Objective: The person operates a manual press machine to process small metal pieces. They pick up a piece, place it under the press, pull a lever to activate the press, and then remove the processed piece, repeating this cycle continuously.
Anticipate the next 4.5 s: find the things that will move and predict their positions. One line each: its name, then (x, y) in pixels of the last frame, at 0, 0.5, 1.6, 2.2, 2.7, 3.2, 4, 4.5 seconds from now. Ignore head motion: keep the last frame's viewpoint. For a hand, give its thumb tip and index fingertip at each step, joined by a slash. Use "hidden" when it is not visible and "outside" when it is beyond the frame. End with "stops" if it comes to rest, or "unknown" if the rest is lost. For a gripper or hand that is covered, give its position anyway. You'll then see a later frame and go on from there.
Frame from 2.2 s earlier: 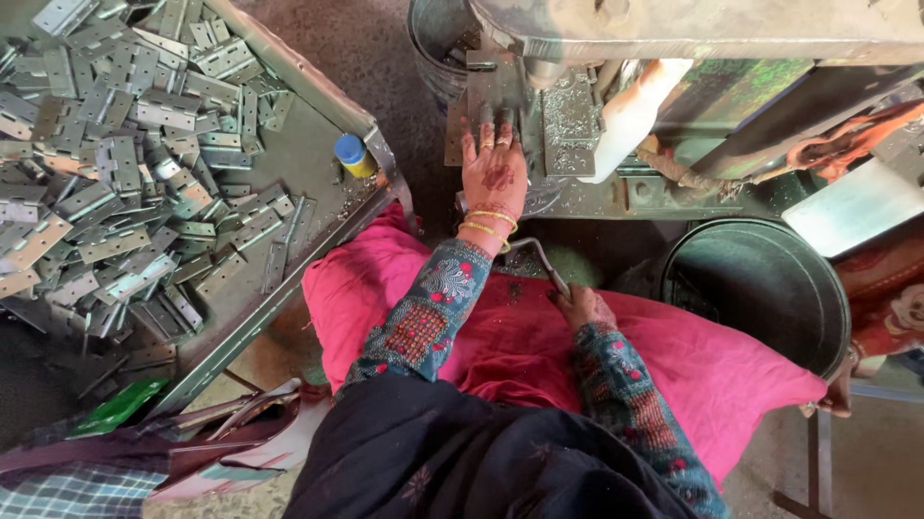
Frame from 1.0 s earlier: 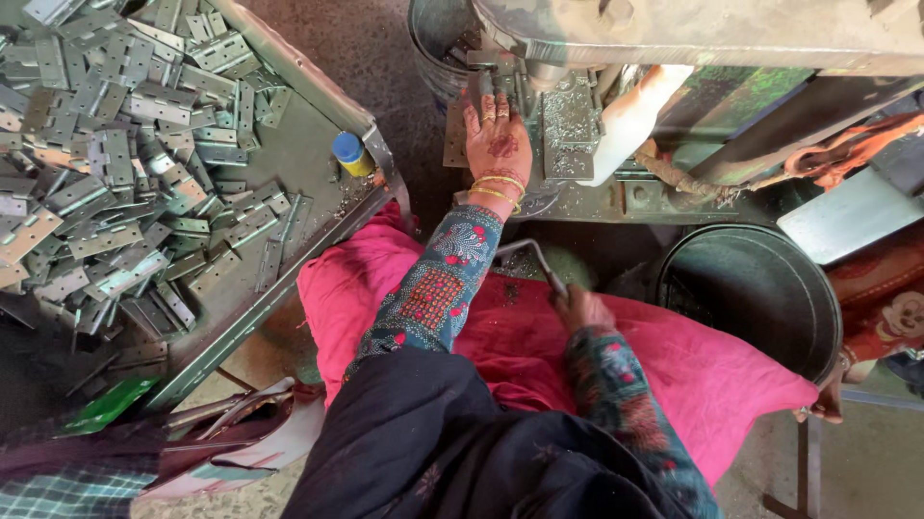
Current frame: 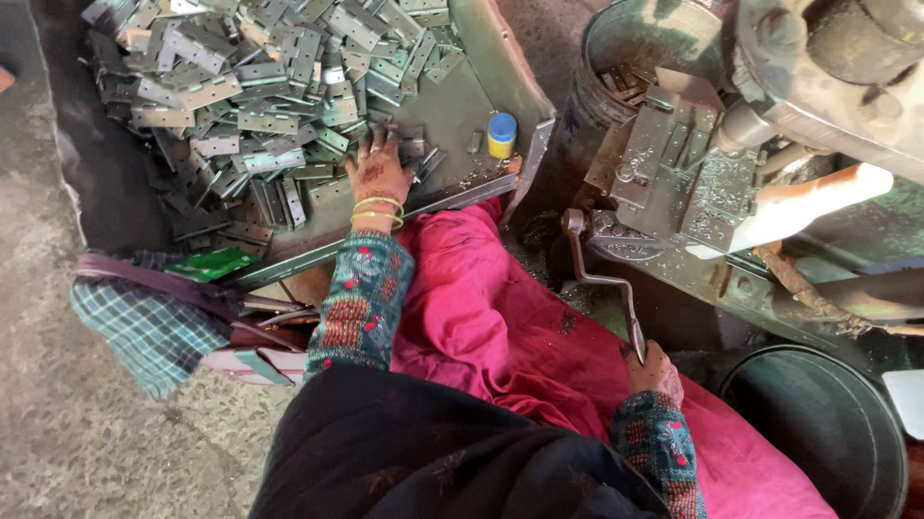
bent metal lever handle: (627, 284) (628, 286) (628, 284) (626, 285) hidden hidden (658, 276) (642, 273)
small steel hinge: (402, 155) (412, 155) (418, 161) (414, 156) (669, 279) (676, 295) (665, 175) (666, 151)
left hand: (411, 175)/(390, 135) (417, 180)/(421, 154) (423, 186)/(403, 155) (408, 176)/(402, 153) (651, 282)/(655, 250) (660, 297)/(669, 274) (660, 223)/(654, 213) (669, 188)/(668, 173)
right hand: (627, 349)/(643, 348) (632, 353)/(648, 347) (627, 347)/(642, 351) (625, 347)/(644, 345) (666, 323)/(705, 287) (679, 323)/(698, 294) (670, 316)/(692, 301) (640, 328)/(656, 328)

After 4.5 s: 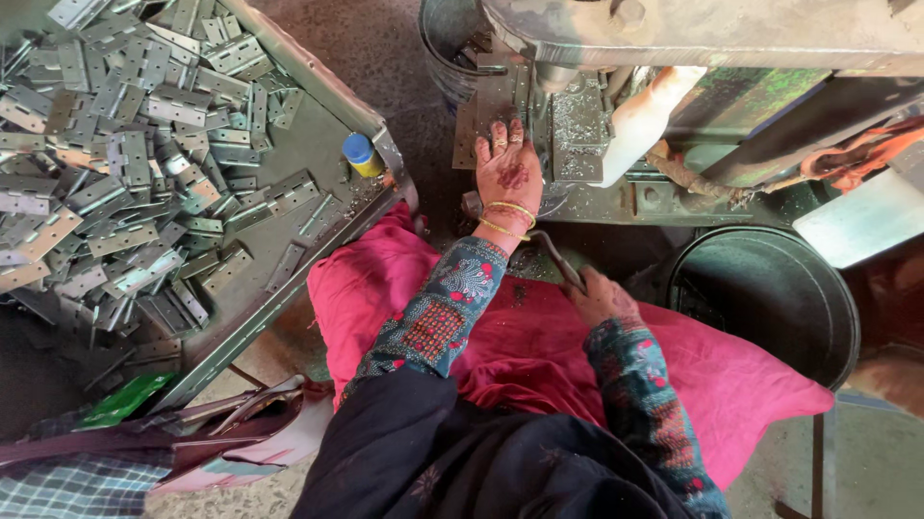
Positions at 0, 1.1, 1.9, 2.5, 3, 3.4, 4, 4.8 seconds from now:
small steel hinge: (508, 124) (508, 106) (507, 98) (504, 103) (526, 129) (514, 155) (511, 130) (507, 112)
left hand: (527, 155)/(523, 141) (523, 142)/(516, 125) (524, 130)/(520, 116) (529, 149)/(521, 123) (540, 169)/(534, 146) (528, 201)/(518, 169) (527, 165)/(525, 155) (524, 155)/(522, 135)
right hand: (561, 288)/(578, 281) (556, 293)/(572, 298) (560, 296)/(576, 300) (579, 275)/(598, 264) (584, 258)/(593, 256) (581, 261)/(592, 260) (566, 294)/(583, 292) (553, 303)/(569, 303)

